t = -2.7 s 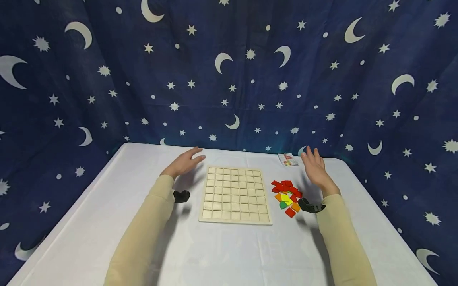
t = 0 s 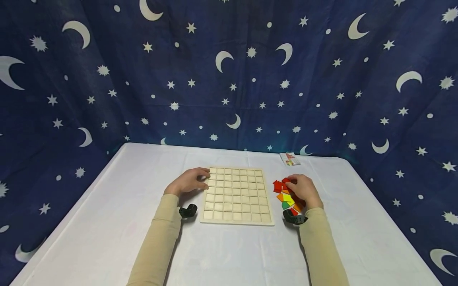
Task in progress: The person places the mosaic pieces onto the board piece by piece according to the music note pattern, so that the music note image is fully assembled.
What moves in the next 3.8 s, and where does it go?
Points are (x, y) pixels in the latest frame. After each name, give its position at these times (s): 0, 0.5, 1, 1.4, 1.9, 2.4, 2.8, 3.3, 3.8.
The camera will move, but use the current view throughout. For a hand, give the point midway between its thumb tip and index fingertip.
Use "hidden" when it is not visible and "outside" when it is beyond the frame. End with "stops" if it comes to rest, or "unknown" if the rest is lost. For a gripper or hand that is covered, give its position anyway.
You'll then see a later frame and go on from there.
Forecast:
red square tile: (286, 180) (286, 178) (284, 177) (282, 175) (247, 169) (236, 170) stops
right hand: (289, 183) (286, 181) (285, 181) (283, 177) (247, 172) (237, 172) (236, 172) (236, 172) (240, 170)

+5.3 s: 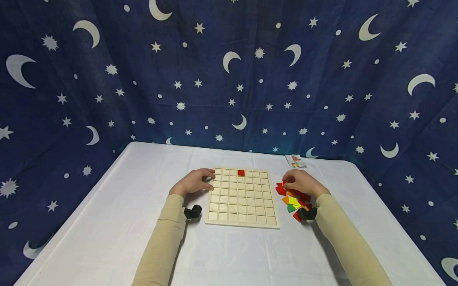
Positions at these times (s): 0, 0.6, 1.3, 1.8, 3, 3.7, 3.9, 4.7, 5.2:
red triangle tile: (285, 184) (284, 181) (285, 179) (277, 172) (248, 172) stops
right hand: (285, 185) (286, 183) (285, 182) (276, 176) (249, 174) (270, 172) (281, 178) (285, 188) (283, 190)

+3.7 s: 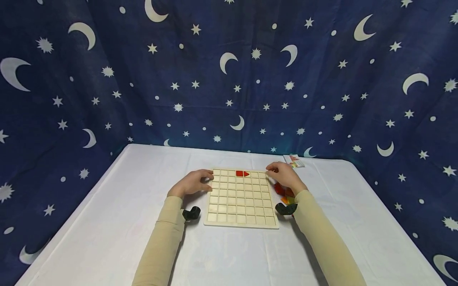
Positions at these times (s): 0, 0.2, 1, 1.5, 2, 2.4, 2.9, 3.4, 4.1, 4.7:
red square tile: (279, 189) (279, 189) (279, 189) (277, 188) (276, 189) (275, 188) (248, 178) (240, 180) stops
right hand: (268, 172) (279, 178) (283, 188) (281, 189) (278, 191) (278, 189) (251, 179) (241, 180) (239, 180) (269, 172)

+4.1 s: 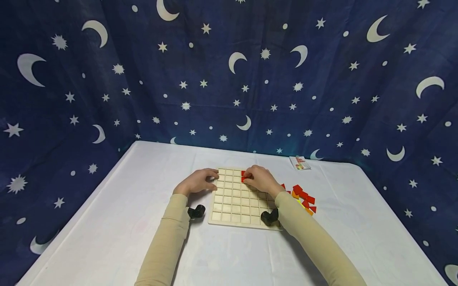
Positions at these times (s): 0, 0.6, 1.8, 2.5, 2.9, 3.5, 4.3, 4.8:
red square tile: hidden hidden (293, 187) (292, 184) (290, 182) (267, 176) (254, 179) (252, 180)
right hand: (245, 180) (275, 173) (297, 190) (294, 188) (292, 185) (268, 178) (255, 182) (254, 181)

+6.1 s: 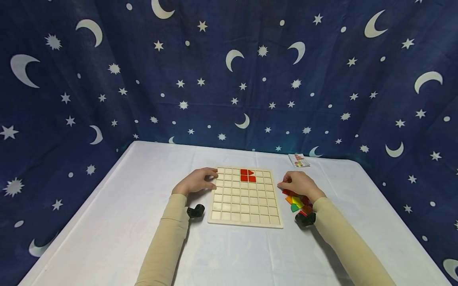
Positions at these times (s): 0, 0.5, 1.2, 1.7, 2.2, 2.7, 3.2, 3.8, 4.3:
red triangle tile: (282, 184) (283, 183) (278, 177) (261, 180) stops
right hand: (284, 186) (284, 184) (276, 180) (263, 180) (263, 181) (261, 181) (266, 175) (298, 183) (306, 195)

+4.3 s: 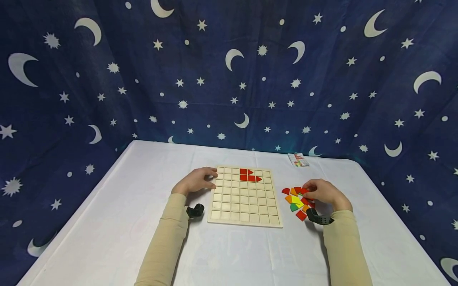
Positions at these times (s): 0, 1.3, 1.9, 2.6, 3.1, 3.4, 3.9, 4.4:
red square tile: (303, 191) (250, 183) (244, 184) stops
right hand: (306, 194) (250, 184) (246, 185) (260, 178) (308, 183) (315, 195) stops

